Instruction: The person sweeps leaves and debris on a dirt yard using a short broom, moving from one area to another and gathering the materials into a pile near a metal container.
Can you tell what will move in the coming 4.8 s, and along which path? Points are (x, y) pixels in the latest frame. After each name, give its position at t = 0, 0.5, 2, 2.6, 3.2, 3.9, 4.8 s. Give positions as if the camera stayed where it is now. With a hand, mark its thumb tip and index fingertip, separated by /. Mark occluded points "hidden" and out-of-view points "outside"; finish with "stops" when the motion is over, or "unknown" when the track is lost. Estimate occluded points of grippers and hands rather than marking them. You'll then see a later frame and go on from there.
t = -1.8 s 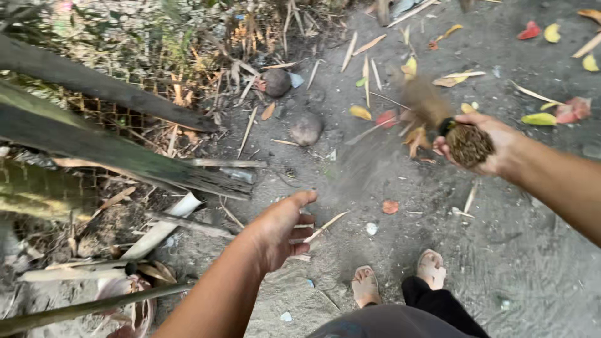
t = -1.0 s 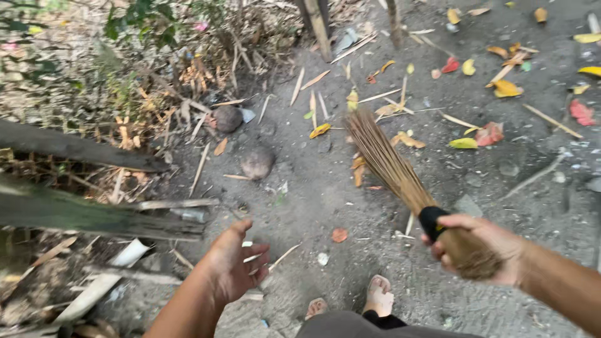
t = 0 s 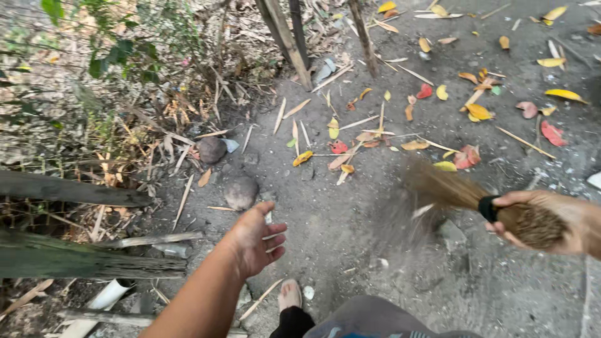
short stick broom with black binding: (479, 203) (266, 138) (300, 11) (326, 43) (360, 69) (481, 75) (433, 62)
left hand: (272, 202)/(278, 215) (232, 156)/(240, 166) (259, 66)/(261, 76) (270, 58)/(273, 68) (274, 63)/(279, 71) (351, 61)/(351, 70) (405, 10)/(401, 24)
right hand: (494, 203)/(488, 214) (282, 126)/(277, 137) (310, 2)/(303, 8) (330, 37)/(328, 50) (372, 63)/(370, 84) (505, 74)/(503, 80) (457, 53)/(443, 71)

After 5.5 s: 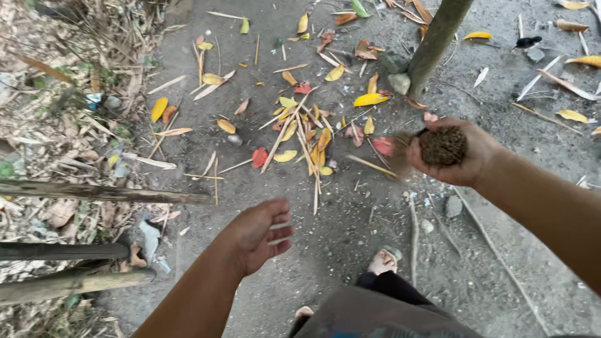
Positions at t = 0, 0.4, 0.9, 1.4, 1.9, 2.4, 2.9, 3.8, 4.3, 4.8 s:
short stick broom with black binding: (428, 147) (487, 106) (418, 71) (375, 75) outside outside (428, 13) (322, 26) outside (218, 131)
left hand: (283, 204)/(287, 208) (323, 152)/(325, 157) (306, 96)/(305, 105) (297, 85)/(298, 96) (321, 79)/(320, 89) (317, 60)/(316, 71) (319, 53)/(322, 65) (235, 59)/(237, 71) (258, 13)/(270, 32) (209, 117)/(220, 121)
right hand: (430, 132)/(419, 147) (490, 117)/(488, 126) (427, 80)/(424, 95) (392, 46)/(392, 74) outside/(439, 11) outside outside/(451, 4) (337, 7)/(339, 26) outside/(280, 14) outside/(256, 21)

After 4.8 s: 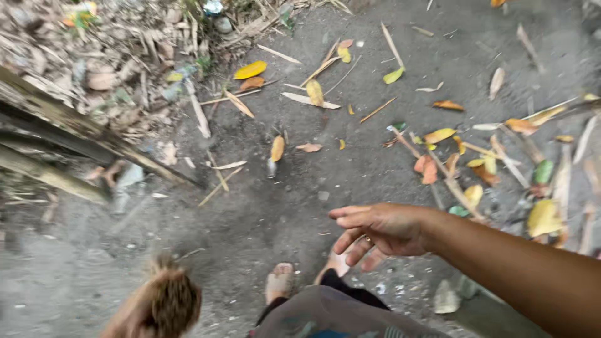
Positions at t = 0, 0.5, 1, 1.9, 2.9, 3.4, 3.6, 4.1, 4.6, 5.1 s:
short stick broom with black binding: (171, 293) (245, 147) (258, 110) (249, 31) (394, 112) (422, 90) (333, 69) (470, 90) outside (590, 9)
left hand: (184, 261)/(195, 268) (244, 172)/(242, 167) (257, 115)/(256, 123) (236, 38)/(234, 52) (415, 114)/(409, 121) (421, 110)/(416, 108) (364, 64)/(357, 78) (461, 95)/(453, 113) (378, 0)/(371, 10) (593, 23)/(572, 44)
right hand: (340, 221)/(333, 215) (339, 166)/(334, 167) (332, 106)/(330, 115) (357, 92)/(353, 103) (452, 125)/(437, 129) (489, 135)/(474, 138) (471, 110)/(457, 112) (507, 117)/(491, 119) (498, 70)/(485, 74) outside/(565, 11)

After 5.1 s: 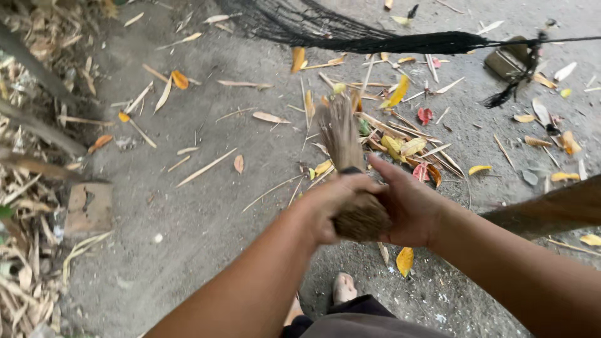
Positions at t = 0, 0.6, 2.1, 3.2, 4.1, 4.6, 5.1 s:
short stick broom with black binding: (349, 169) (486, 205) (529, 270) (521, 269) (405, 237) (409, 202) (415, 127)
left hand: (376, 185)/(367, 187) (406, 201)/(398, 205) (427, 173)/(415, 179) (389, 191)/(378, 195) (316, 197)/(311, 199) (280, 200)/(274, 206) (278, 145)/(275, 154)
right hand: (370, 155)/(341, 189) (511, 188)/(490, 194) (556, 255)/(524, 274) (570, 285)/(533, 291) (437, 232)/(415, 248) (436, 210)/(419, 213) (419, 131)/(411, 141)

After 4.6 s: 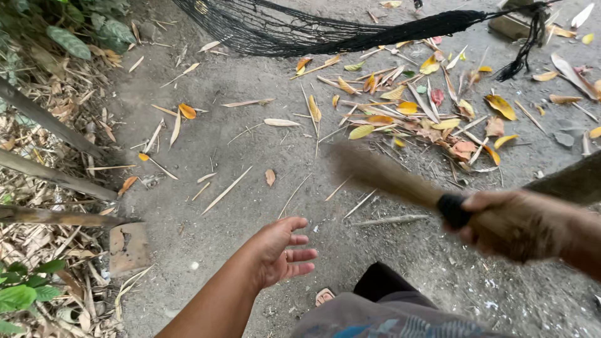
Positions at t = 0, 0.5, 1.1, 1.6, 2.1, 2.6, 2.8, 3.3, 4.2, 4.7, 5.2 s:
short stick broom with black binding: (437, 201) (429, 119) (399, 110) (362, 139) (235, 107) (321, 67) (308, 62) (223, 95) (250, 55) (201, 100) (136, 102)
left hand: (304, 222)/(299, 226) (292, 167)/(291, 174) (290, 142)/(289, 152) (230, 131)/(234, 143) (203, 112)/(210, 126) (181, 111)/(191, 123) (205, 112)/(213, 125) (167, 116)/(179, 133) (162, 117)/(175, 131) (152, 119)/(160, 137) (140, 85)/(168, 101)
right hand: (468, 207)/(450, 210) (434, 122)/(427, 133) (406, 95)/(387, 110) (368, 135)/(357, 155) (240, 105)/(247, 125) (325, 56)/(324, 72) (308, 60)/(310, 75) (229, 82)/(232, 94) (252, 41)/(259, 70) (209, 84)/(213, 107) (137, 100)/(142, 125)

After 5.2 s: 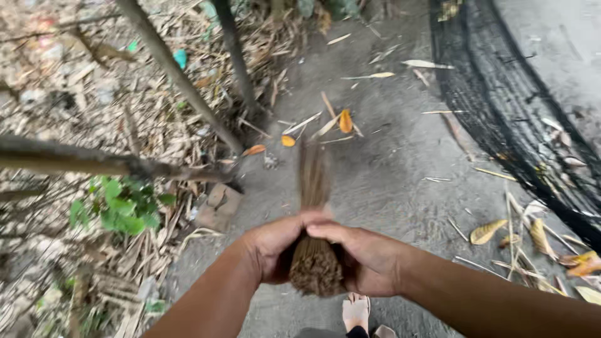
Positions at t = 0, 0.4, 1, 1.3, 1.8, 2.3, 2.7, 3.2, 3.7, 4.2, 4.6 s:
short stick broom with black binding: (315, 221) (287, 184) (333, 151) (282, 141) (313, 115) (295, 94) (287, 102) (417, 81) (370, 49) outside outside
left hand: (333, 211)/(345, 235) (304, 191)/(302, 202) (334, 162)/(325, 169) (291, 149)/(275, 155) (362, 112)/(351, 120) (325, 87)/(317, 99) (292, 98)/(285, 110) (420, 90)/(417, 99) (393, 68)/(389, 77) outside outside
right hand: (318, 231)/(301, 247) (395, 225)/(383, 216) (546, 206)/(516, 188) (519, 178)/(504, 173) (470, 115)/(457, 119) (446, 131)/(434, 134) (390, 114)/(380, 124) (443, 108)/(430, 118) (461, 74)/(446, 83) outside outside

